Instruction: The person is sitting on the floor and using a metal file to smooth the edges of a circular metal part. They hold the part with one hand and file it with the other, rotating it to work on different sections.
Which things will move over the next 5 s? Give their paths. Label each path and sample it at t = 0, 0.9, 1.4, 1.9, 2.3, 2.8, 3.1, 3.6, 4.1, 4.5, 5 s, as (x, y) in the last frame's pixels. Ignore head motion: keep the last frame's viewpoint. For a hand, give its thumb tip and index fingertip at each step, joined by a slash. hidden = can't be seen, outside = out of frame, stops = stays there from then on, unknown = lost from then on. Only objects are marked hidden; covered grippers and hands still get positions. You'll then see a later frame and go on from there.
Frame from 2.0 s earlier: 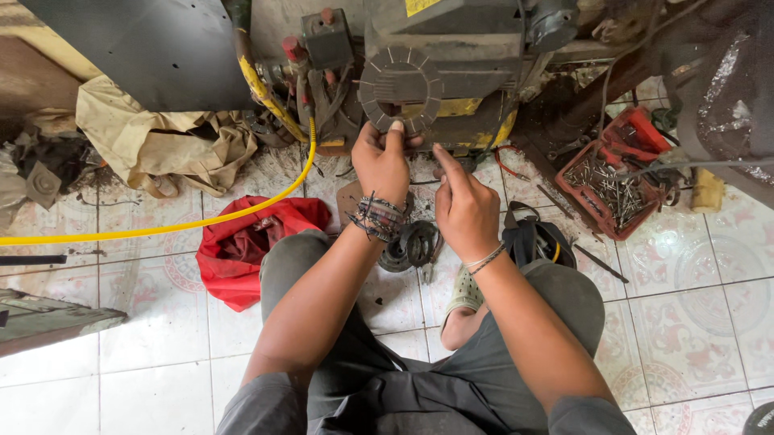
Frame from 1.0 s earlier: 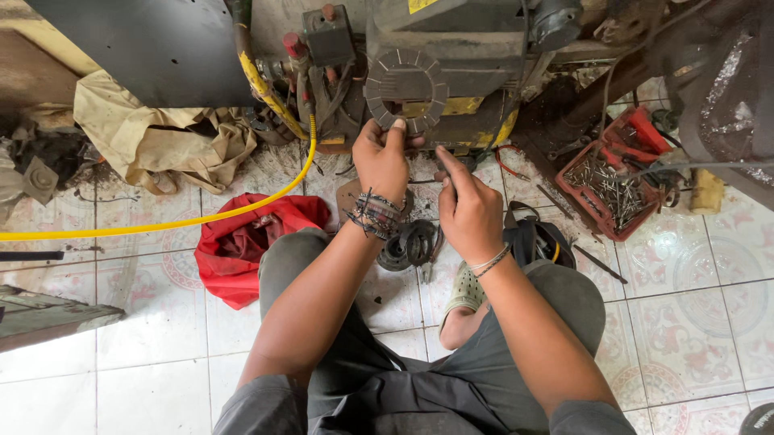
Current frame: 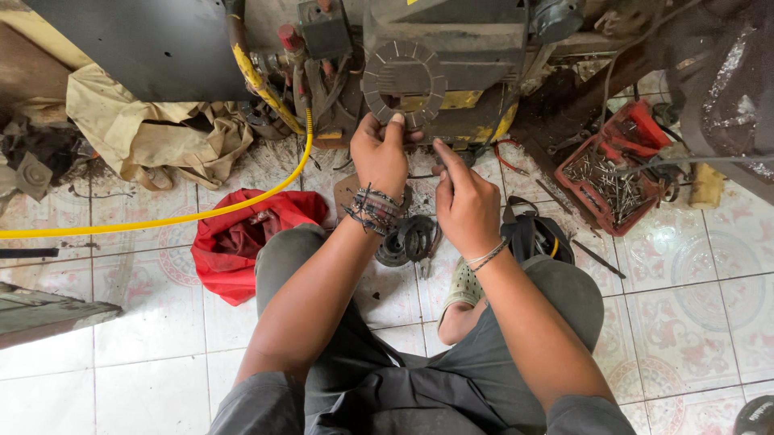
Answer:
grey grooved metal ring disc: (403, 83) (406, 86) (407, 86) (400, 83) (407, 86) (404, 85) (402, 85) (414, 91) (419, 94) (416, 93) (413, 91)
left hand: (398, 119)/(405, 119) (401, 120)/(407, 120) (399, 122)/(406, 118) (395, 115)/(404, 115) (398, 122)/(407, 120) (397, 119)/(404, 119) (397, 120)/(404, 119) (406, 123)/(413, 124) (411, 128)/(417, 128) (406, 127)/(414, 126) (406, 128)/(410, 124)

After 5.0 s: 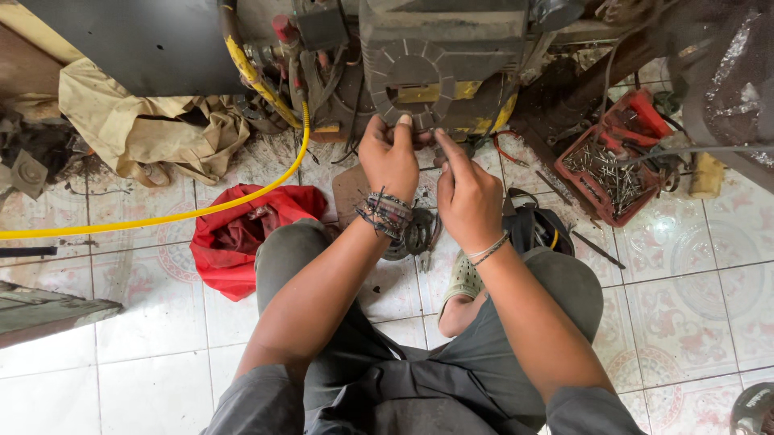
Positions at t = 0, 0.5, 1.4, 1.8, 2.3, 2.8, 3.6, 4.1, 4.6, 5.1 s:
grey grooved metal ring disc: (411, 83) (402, 78) (427, 94) (417, 88) (417, 88) (394, 77) (452, 91) (439, 82) (425, 82) (437, 87)
long thin metal file blade: (433, 122) (437, 127) (441, 119) (436, 119) (436, 117) (431, 132) (456, 117) (471, 115) (449, 118) (451, 117)
left hand: (405, 121)/(409, 117) (396, 113)/(402, 112) (416, 127)/(422, 128) (406, 121)/(416, 124) (409, 121)/(416, 121) (390, 110)/(397, 110) (420, 122)/(426, 122) (421, 118)/(426, 115) (416, 119)/(424, 116) (426, 124)/(432, 120)
right hand: (453, 164)/(437, 132) (455, 166)/(440, 136) (458, 159)/(445, 126) (451, 161)/(437, 128) (451, 157)/(436, 122) (451, 169)/(434, 140) (471, 150)/(459, 117) (476, 150)/(472, 115) (459, 154)/(450, 118) (464, 151)/(455, 116)

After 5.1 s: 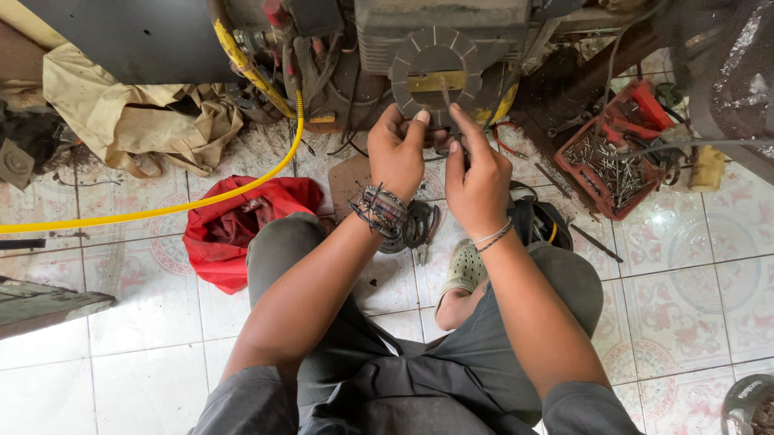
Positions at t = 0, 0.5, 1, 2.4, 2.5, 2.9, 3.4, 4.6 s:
grey grooved metal ring disc: (435, 75) (420, 69) (420, 74) (421, 70) (403, 65) (389, 56) (454, 77) (422, 70)
long thin metal file blade: (450, 106) (439, 108) (437, 108) (436, 105) (431, 114) (447, 114) (482, 107) (440, 109)
left hand: (424, 114)/(430, 109) (409, 107)/(416, 108) (410, 110)/(417, 111) (408, 108)/(414, 108) (395, 104)/(403, 104) (383, 95)/(391, 95) (422, 109)/(428, 107) (410, 107)/(419, 110)
right hand: (463, 142)/(454, 105) (453, 148)/(440, 112) (456, 152)/(439, 117) (450, 149)/(437, 111) (449, 155)/(432, 120) (462, 154)/(450, 119) (486, 139)/(486, 104) (454, 147)/(443, 110)

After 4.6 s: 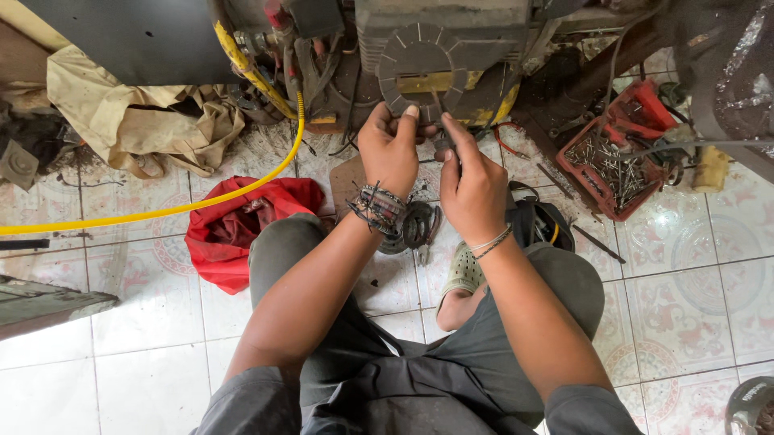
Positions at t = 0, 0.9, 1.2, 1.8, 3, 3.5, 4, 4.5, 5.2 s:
grey grooved metal ring disc: (422, 71) (402, 62) (403, 63) (421, 72) (408, 72) (441, 78) (438, 77) (425, 72) (416, 68)
long thin metal file blade: (440, 110) (426, 109) (427, 112) (433, 107) (448, 104) (453, 102) (451, 105) (441, 107) (436, 106)
left hand: (411, 108)/(419, 111) (397, 102)/(403, 102) (397, 102)/(403, 102) (409, 103)/(415, 104) (400, 104)/(408, 102) (414, 117)/(420, 116) (420, 116)/(427, 114) (412, 109)/(417, 109) (404, 107)/(410, 105)
right hand: (454, 149)/(443, 111) (450, 154)/(433, 117) (449, 156)/(431, 122) (451, 153)/(436, 118) (461, 153)/(452, 113) (462, 149)/(454, 107) (464, 147)/(454, 108) (457, 152)/(445, 119) (452, 150)/(439, 115)

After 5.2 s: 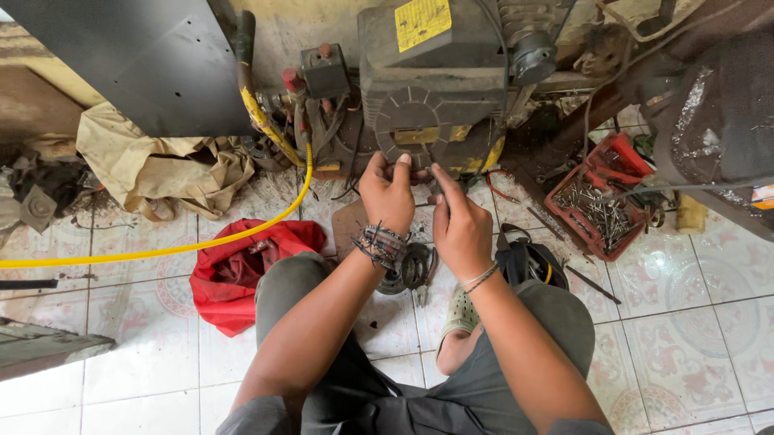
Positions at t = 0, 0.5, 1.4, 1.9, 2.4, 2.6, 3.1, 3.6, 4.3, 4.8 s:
grey grooved metal ring disc: (412, 126) (405, 126) (402, 123) (400, 109) (448, 134) (444, 133) (423, 130) (425, 132) (404, 128) (373, 112)
long thin metal file blade: (429, 157) (428, 159) (426, 159) (448, 160) (455, 152) (462, 152) (445, 155) (439, 158) (426, 160) (418, 176)
left hand: (402, 158)/(407, 156) (400, 158)/(405, 158) (395, 155)/(400, 150) (389, 143)/(398, 140) (419, 157)/(422, 163) (415, 157)/(421, 159) (413, 158)/(420, 157) (416, 163)/(421, 165) (399, 158)/(402, 163) (371, 142)/(375, 147)
right hand: (445, 195)/(432, 165) (443, 196)/(430, 164) (446, 196)/(430, 167) (456, 191)/(448, 161) (467, 184)/(458, 156) (469, 187)/(464, 158) (457, 193)/(449, 157) (452, 196)/(444, 167) (442, 196)/(430, 167) (436, 212)/(423, 186)

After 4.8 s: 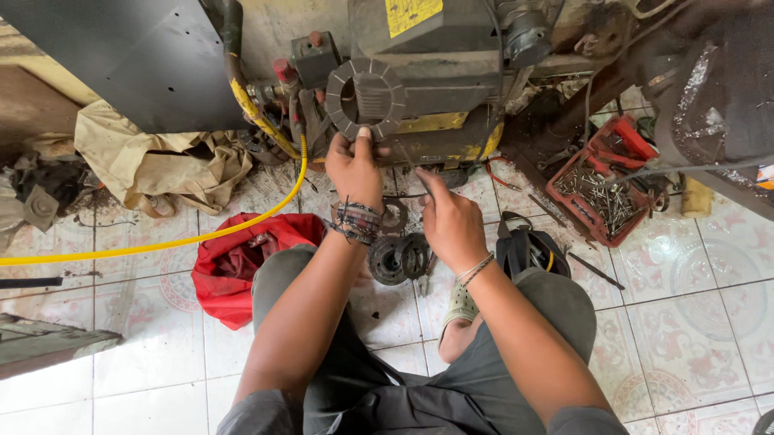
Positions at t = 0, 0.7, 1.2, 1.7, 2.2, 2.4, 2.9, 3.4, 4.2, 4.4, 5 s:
grey grooved metal ring disc: (365, 99) (427, 113) (442, 118) (487, 153) (514, 152) (574, 134) (563, 132) (555, 134) (530, 137) (541, 135) (506, 138)
long thin metal file blade: (412, 163) (441, 147) (490, 167) (504, 195) (481, 207) (464, 193) (479, 173) (484, 172) (481, 171) (481, 175) (470, 168)
left hand: (364, 131)/(369, 135) (407, 143)/(413, 142) (424, 152)/(429, 146) (461, 181)/(466, 166) (455, 218)/(456, 225) (427, 207)/(431, 208) (440, 187)/(434, 218) (446, 195)/(435, 214) (449, 193)/(438, 209) (449, 194)/(438, 210) (439, 186)/(437, 197)
right hand: (432, 200)/(418, 173) (452, 178)/(445, 147) (486, 158)/(480, 139) (533, 154)/(508, 167) (562, 149)/(535, 157) (617, 146)/(594, 149) (601, 148)/(581, 149) (593, 152)/(572, 154) (567, 153)/(550, 156) (574, 151)/(556, 152) (541, 142)/(524, 150)

